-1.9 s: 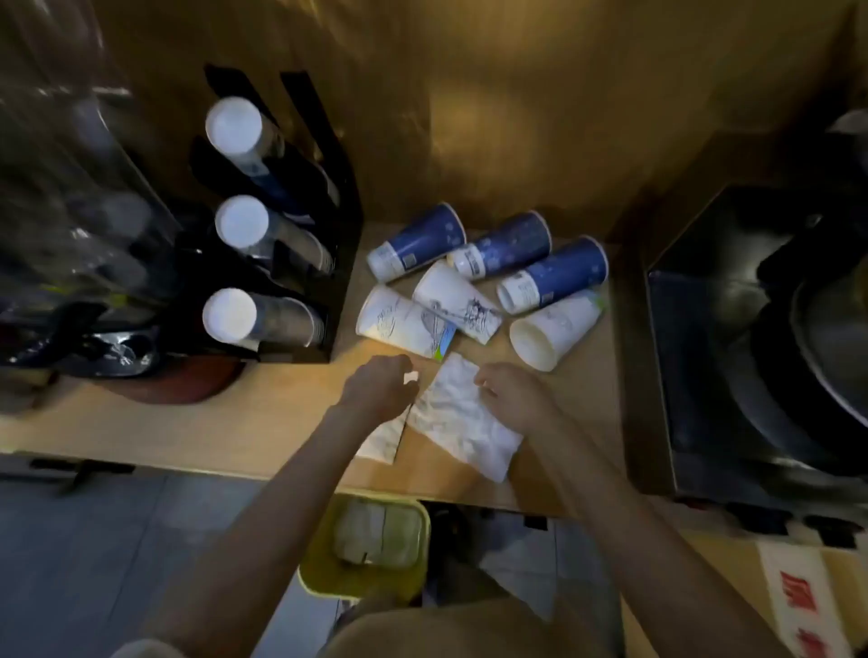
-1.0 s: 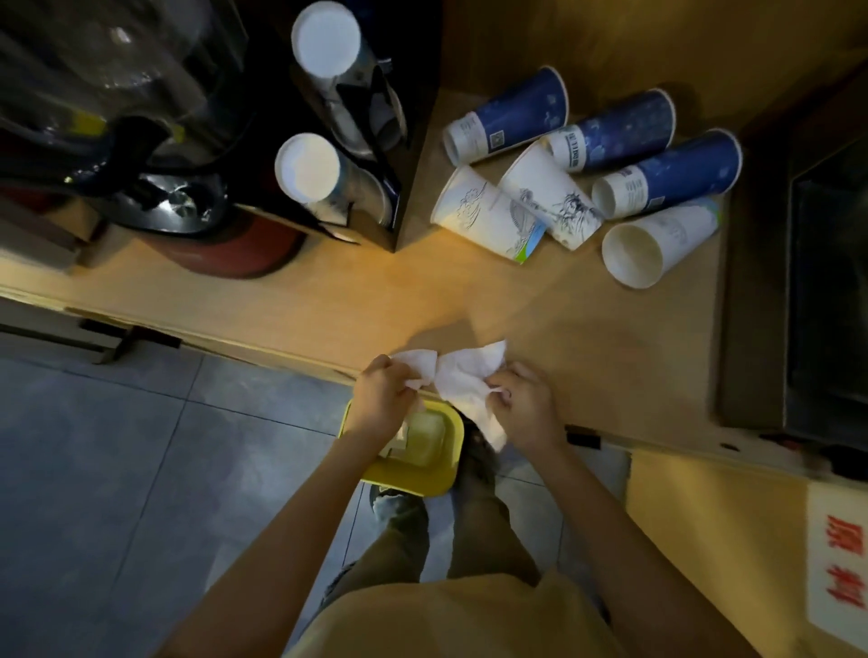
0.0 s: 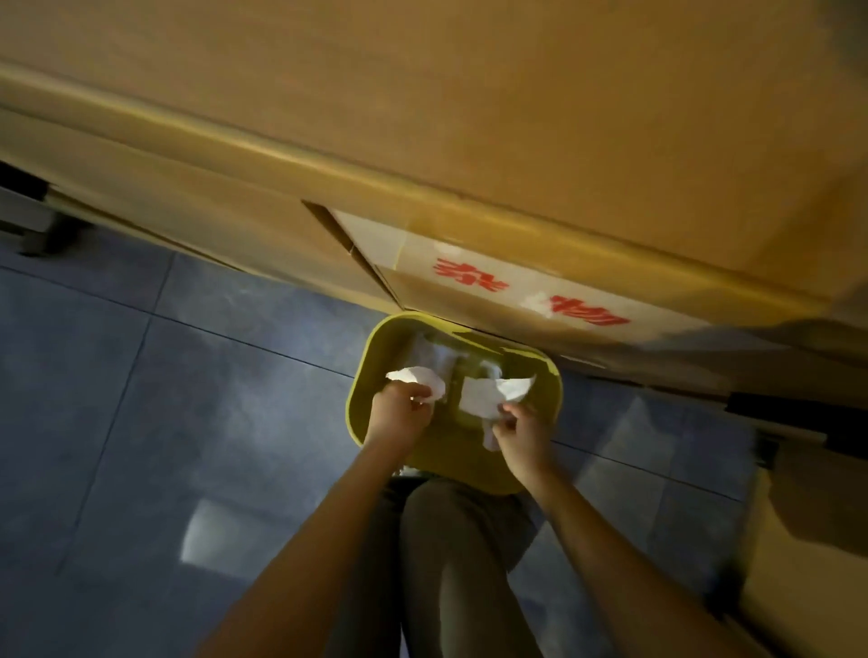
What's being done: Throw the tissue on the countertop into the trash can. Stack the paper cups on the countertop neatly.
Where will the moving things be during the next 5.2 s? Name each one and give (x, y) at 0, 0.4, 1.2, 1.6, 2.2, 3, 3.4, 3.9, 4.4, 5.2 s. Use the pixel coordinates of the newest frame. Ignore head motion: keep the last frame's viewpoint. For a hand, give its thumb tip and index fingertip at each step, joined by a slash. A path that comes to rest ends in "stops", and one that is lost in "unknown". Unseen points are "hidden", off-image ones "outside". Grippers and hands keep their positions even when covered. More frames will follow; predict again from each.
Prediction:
large crumpled white tissue: (491, 397) (455, 387) stops
left hand: (423, 401)/(428, 390) (450, 415)/(438, 398) unknown

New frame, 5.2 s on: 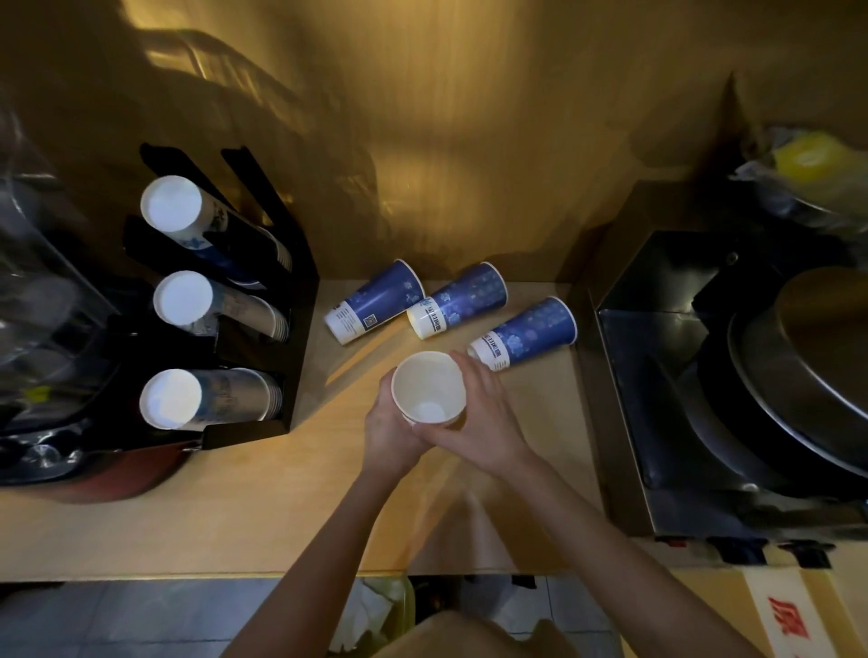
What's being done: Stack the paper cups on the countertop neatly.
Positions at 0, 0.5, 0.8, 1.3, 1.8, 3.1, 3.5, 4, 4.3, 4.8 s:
white paper cup with black drawing: (429, 404) (516, 389) (576, 391) (580, 390) (553, 380) stops
white paper cup with green-blue base: (429, 387) (521, 371) (583, 375) (590, 373) (586, 358) stops
blue paper cup with white base: (374, 301) (374, 301) (374, 301) (374, 301) (373, 301) (415, 329) (418, 346) (415, 360) stops
blue paper cup with white base: (458, 300) (458, 300) (458, 300) (458, 300) (460, 298) (479, 275) (469, 211) (419, 327) (421, 336) (418, 340)
left hand: (457, 422)/(407, 365) (547, 416)/(506, 339) (593, 417)/(565, 343) (578, 407)/(566, 342) (418, 298)/(409, 268) (436, 341)/(402, 308) (431, 373)/(397, 330) (433, 376)/(394, 332) stops
right hand: (412, 425)/(450, 345) (493, 402)/(538, 339) (558, 404)/(606, 350) (581, 359)/(615, 334) (483, 280)/(504, 268) (466, 251)/(503, 228) (462, 197)/(511, 133) (408, 349)/(429, 272) (435, 277)/(439, 289) (536, 294)/(570, 300)

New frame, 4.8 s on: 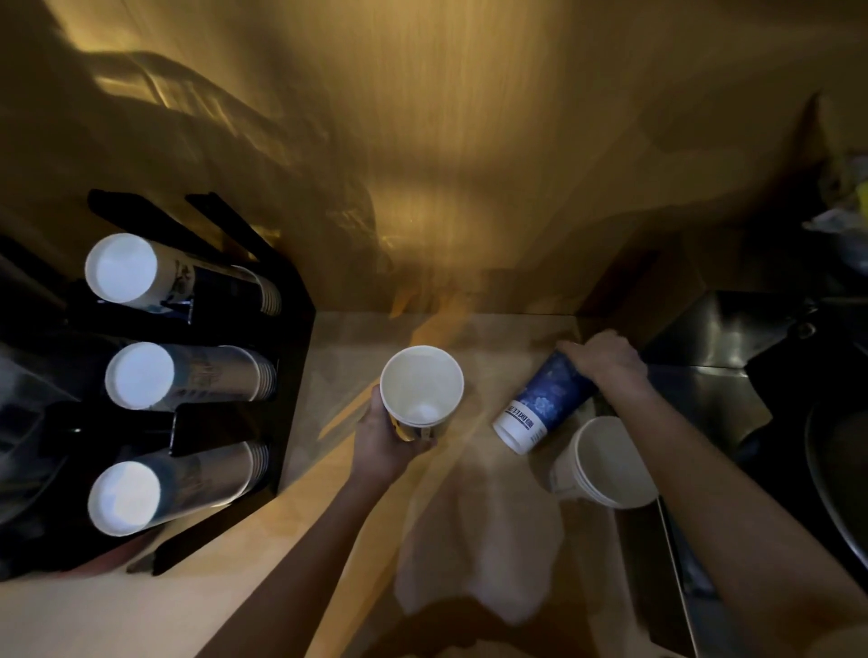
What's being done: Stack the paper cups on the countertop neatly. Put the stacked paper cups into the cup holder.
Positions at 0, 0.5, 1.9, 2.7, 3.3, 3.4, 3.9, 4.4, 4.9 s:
blue paper cup with white base: (418, 407) (420, 406) (395, 391) outside outside outside (63, 209) (131, 247) (141, 238)
blue paper cup with white base: (547, 400) (532, 348) (415, 363) hidden hidden hidden hidden hidden hidden
left hand: (435, 447)/(397, 385) (435, 444)/(396, 385) (403, 424)/(378, 354) outside outside outside outside (128, 260)/(53, 199) (141, 254)/(100, 235)
right hand: (557, 343)/(596, 349) (532, 305)/(576, 314) (459, 337)/(443, 375) (40, 338)/(78, 169) (35, 287)/(61, 159) (40, 293)/(69, 168) (96, 273)/(121, 181) (141, 277)/(126, 207) (163, 263)/(138, 202)

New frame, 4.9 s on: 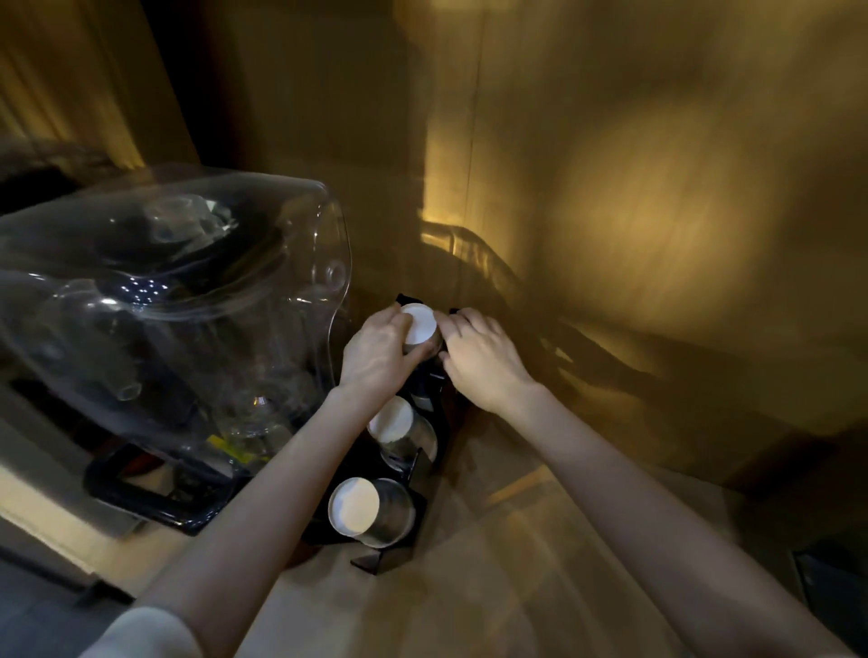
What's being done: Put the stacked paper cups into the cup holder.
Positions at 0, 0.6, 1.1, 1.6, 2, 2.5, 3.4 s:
white paper cup with black drawing: outside outside outside (701, 598) (575, 465) (464, 481) (368, 483)
white paper cup with green-blue base: (798, 652) (798, 652) (798, 652) (741, 591) hidden hidden hidden
blue paper cup with white base: (419, 328) (417, 351) stops
left hand: (434, 341)/(407, 323) (655, 482)/(638, 444) (785, 657)/(743, 610) (687, 537)/(710, 652) (627, 555)/(581, 498) (461, 588)/(431, 485) (335, 526)/(322, 443)
right hand: (443, 350)/(439, 310) (653, 478)/(654, 445) outside (797, 628)/(787, 594) (680, 545)/(664, 520) (432, 576)/(475, 501) (345, 530)/(376, 471)

